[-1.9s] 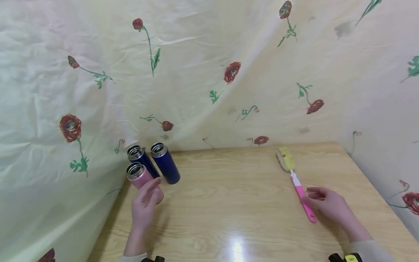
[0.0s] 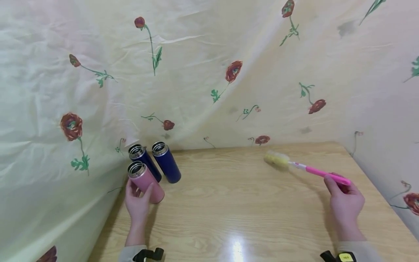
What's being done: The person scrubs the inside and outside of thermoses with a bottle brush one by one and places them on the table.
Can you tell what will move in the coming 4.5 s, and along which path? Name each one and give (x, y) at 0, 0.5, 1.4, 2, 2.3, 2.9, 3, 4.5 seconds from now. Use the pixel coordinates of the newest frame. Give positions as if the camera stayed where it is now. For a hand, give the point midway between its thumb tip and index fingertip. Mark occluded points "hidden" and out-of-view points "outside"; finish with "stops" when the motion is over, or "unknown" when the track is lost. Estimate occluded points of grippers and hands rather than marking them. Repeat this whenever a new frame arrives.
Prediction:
bottle brush with pink handle and yellow sponge head: (304, 168) (282, 146) (181, 135) (152, 129) (144, 133) (144, 132) (142, 133) (134, 147)
right hand: (335, 174) (326, 150) (208, 108) (172, 103) (154, 104) (150, 102) (147, 103) (129, 126)

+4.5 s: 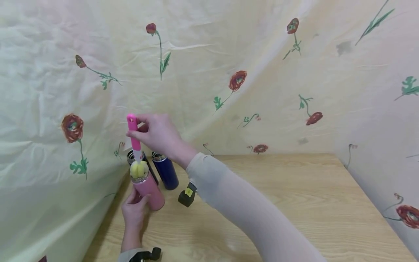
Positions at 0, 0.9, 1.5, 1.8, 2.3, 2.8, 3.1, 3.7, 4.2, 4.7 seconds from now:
pink thermos: (148, 190) (148, 189) (148, 190) (153, 190) (170, 185) (194, 181) (207, 181) (214, 185) (212, 183) (210, 179)
bottle brush with pink handle and yellow sponge head: (137, 151) (140, 168) (137, 162) (150, 164) (181, 164) (213, 171) (227, 173) (233, 177) (239, 173) (241, 170)
left hand: (150, 187) (149, 187) (151, 188) (157, 187) (176, 184) (202, 182) (213, 182) (220, 186) (219, 183) (215, 179)
right hand: (134, 129) (141, 162) (142, 165) (153, 165) (188, 155) (225, 164) (241, 167) (257, 164) (266, 166) (273, 161)

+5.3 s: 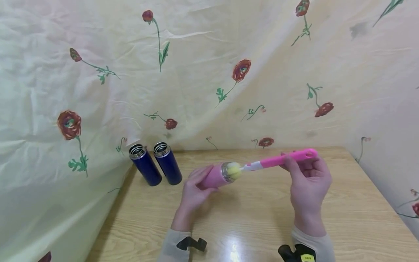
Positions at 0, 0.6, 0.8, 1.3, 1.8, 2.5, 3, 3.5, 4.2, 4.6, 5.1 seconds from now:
pink thermos: (215, 177) (223, 185) (223, 183) (227, 178) (226, 178) (224, 179) (222, 178) (222, 175) (227, 179) stops
bottle brush with pink handle and yellow sponge head: (257, 165) (241, 180) (242, 177) (243, 171) (248, 170) (259, 168) (264, 168) (264, 165) (245, 170) (243, 173) (243, 174)
left hand: (222, 178) (229, 184) (230, 183) (232, 179) (231, 179) (228, 179) (227, 179) (228, 178) (231, 180) stops
right hand: (296, 155) (265, 171) (262, 170) (265, 163) (279, 157) (298, 156) (307, 157) (303, 155) (266, 161) (259, 169) (260, 167)

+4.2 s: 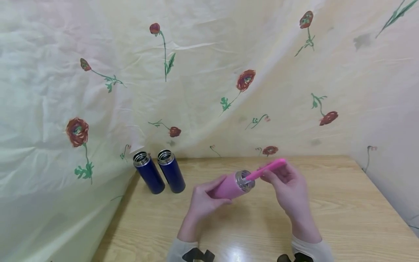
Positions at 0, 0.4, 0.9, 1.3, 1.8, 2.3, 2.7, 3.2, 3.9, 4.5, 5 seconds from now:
pink thermos: (231, 187) (228, 189) (228, 188) (229, 186) (229, 186) (226, 187) (223, 186) (216, 182) (222, 187) stops
bottle brush with pink handle and yellow sponge head: (249, 178) (247, 181) (247, 182) (253, 177) (260, 176) (270, 176) (277, 174) (323, 168) (288, 169) (287, 166) (290, 165)
left hand: (235, 188) (234, 190) (235, 189) (234, 188) (233, 187) (232, 188) (229, 187) (222, 182) (228, 186) stops
right hand: (271, 169) (264, 177) (264, 175) (284, 165) (295, 164) (311, 165) (320, 162) (384, 172) (336, 164) (333, 163) (337, 161)

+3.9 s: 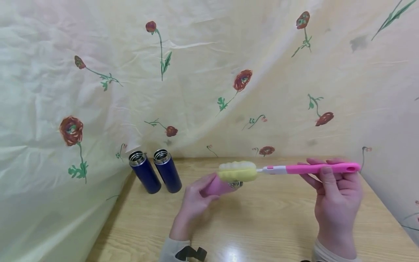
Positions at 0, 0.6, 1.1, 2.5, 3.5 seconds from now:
pink thermos: (218, 187) (220, 186) (220, 185) (214, 180) (212, 177)
left hand: (224, 186) (224, 186) (225, 186) (220, 181) (218, 178)

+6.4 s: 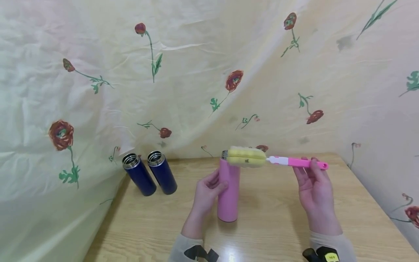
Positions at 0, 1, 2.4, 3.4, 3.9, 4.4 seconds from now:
pink thermos: (228, 188) (224, 185) (220, 182) (227, 187) (230, 190) (229, 191)
bottle brush with pink handle and yellow sponge head: hidden (270, 167) (262, 192) (275, 166) (278, 162) (280, 161)
left hand: (231, 174) (224, 169) (220, 167) (228, 171) (232, 175) (235, 175)

